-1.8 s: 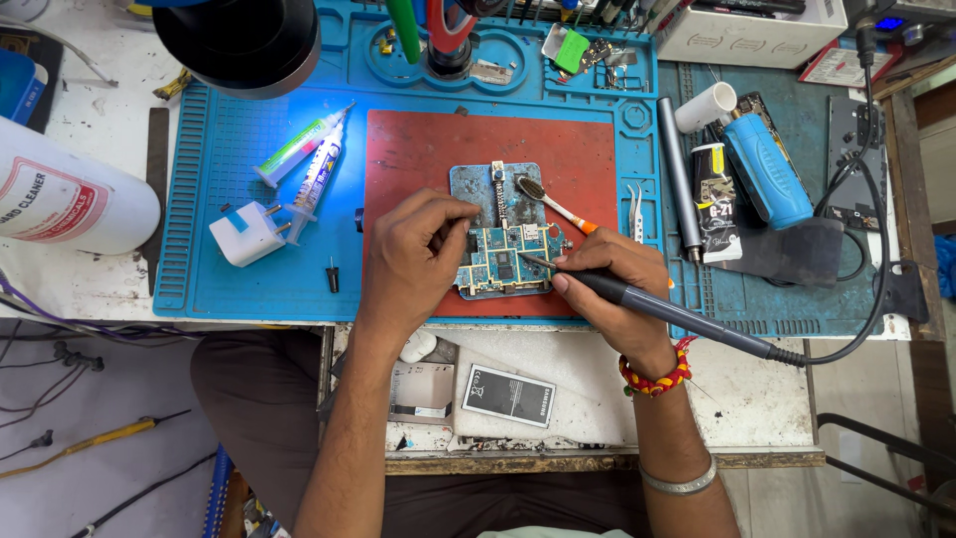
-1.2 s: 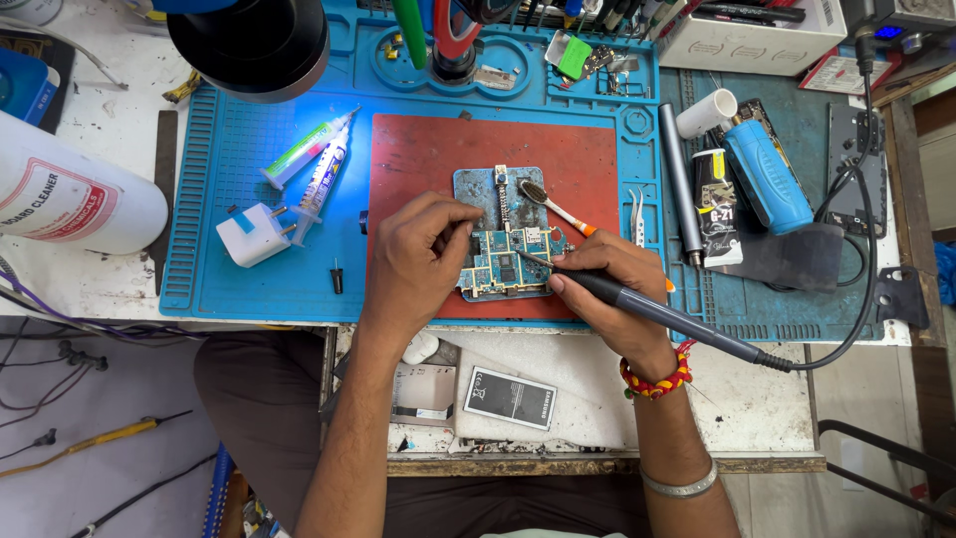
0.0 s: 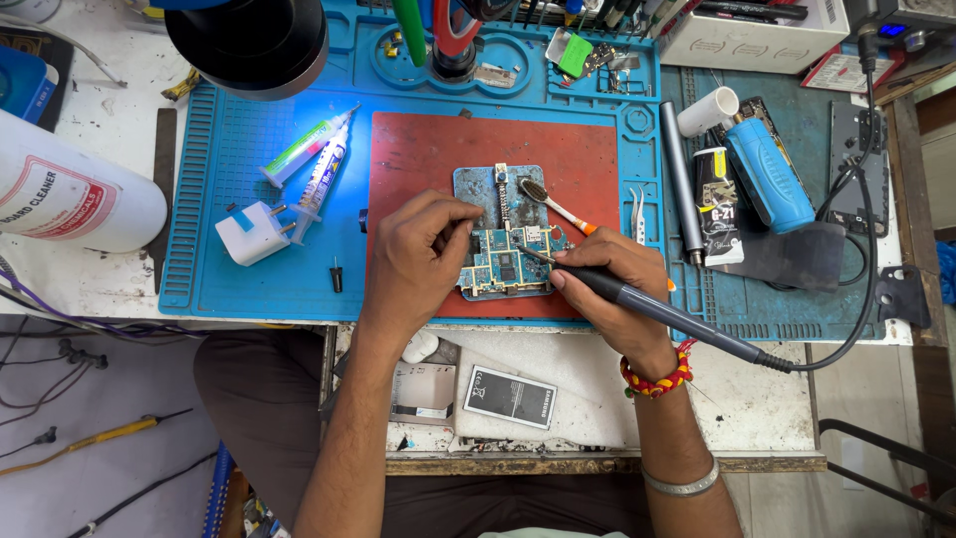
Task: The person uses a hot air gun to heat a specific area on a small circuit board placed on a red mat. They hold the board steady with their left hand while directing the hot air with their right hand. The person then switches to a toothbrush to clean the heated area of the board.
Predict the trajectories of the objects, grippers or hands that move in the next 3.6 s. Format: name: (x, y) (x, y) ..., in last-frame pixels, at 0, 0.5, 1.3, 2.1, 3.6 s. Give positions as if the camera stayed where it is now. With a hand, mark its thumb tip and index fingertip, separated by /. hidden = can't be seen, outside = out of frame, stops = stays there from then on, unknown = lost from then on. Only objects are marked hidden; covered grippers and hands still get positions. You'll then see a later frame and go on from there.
left hand: (470, 223)/(479, 211) (469, 223)/(479, 211) (470, 223)/(479, 210) (470, 223)/(479, 211) outside

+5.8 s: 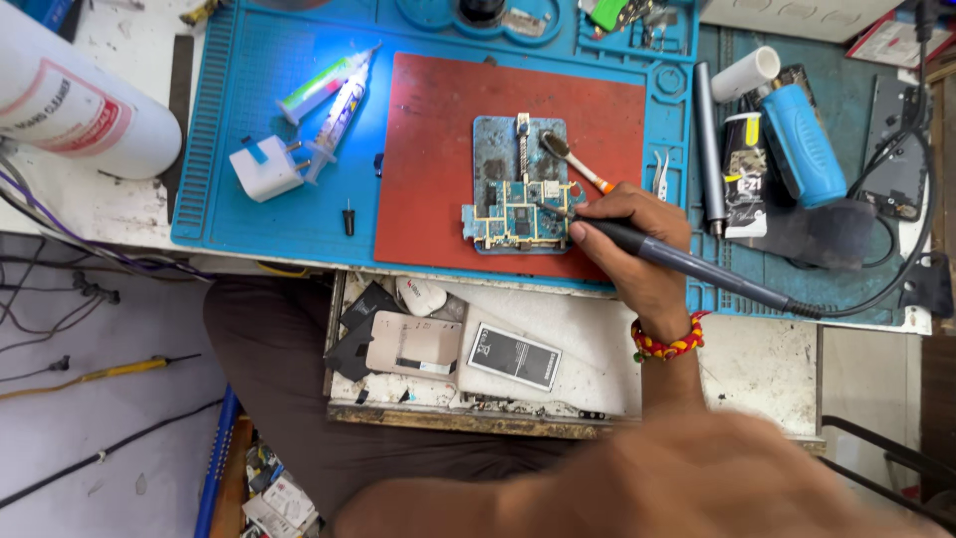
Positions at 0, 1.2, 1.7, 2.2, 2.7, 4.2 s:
left hand: outside (490, 178)/(493, 162) stops

